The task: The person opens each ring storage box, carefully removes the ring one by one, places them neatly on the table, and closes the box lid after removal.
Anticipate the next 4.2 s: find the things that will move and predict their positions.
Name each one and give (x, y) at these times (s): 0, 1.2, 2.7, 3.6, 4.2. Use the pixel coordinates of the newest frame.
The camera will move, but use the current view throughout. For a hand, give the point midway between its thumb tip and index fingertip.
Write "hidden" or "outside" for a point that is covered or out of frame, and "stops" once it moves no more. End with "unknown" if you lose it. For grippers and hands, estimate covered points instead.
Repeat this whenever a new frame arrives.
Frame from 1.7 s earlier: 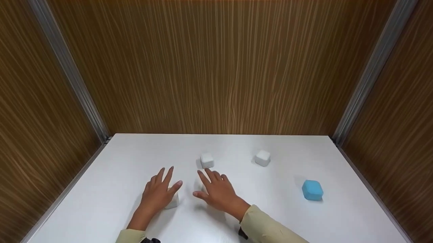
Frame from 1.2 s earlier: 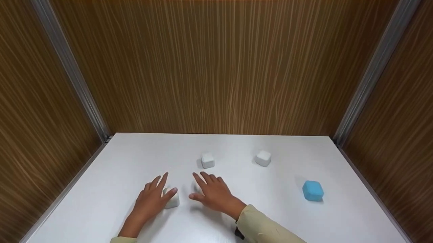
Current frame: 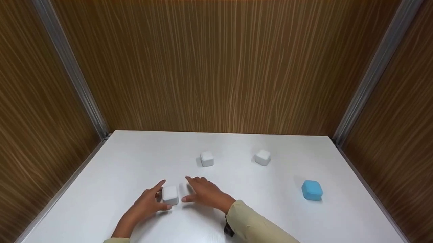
white ring box: (170, 195) (172, 195) (185, 191) (193, 190) (193, 189)
left hand: (172, 191) (175, 193) (189, 190) (196, 189) (196, 188)
right hand: (188, 186) (181, 193) (195, 191) (201, 187) (199, 187)

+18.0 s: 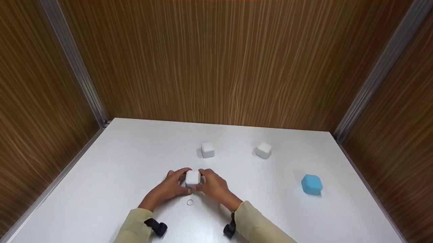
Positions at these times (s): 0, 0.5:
left hand: (195, 179) (195, 164)
right hand: (199, 179) (206, 169)

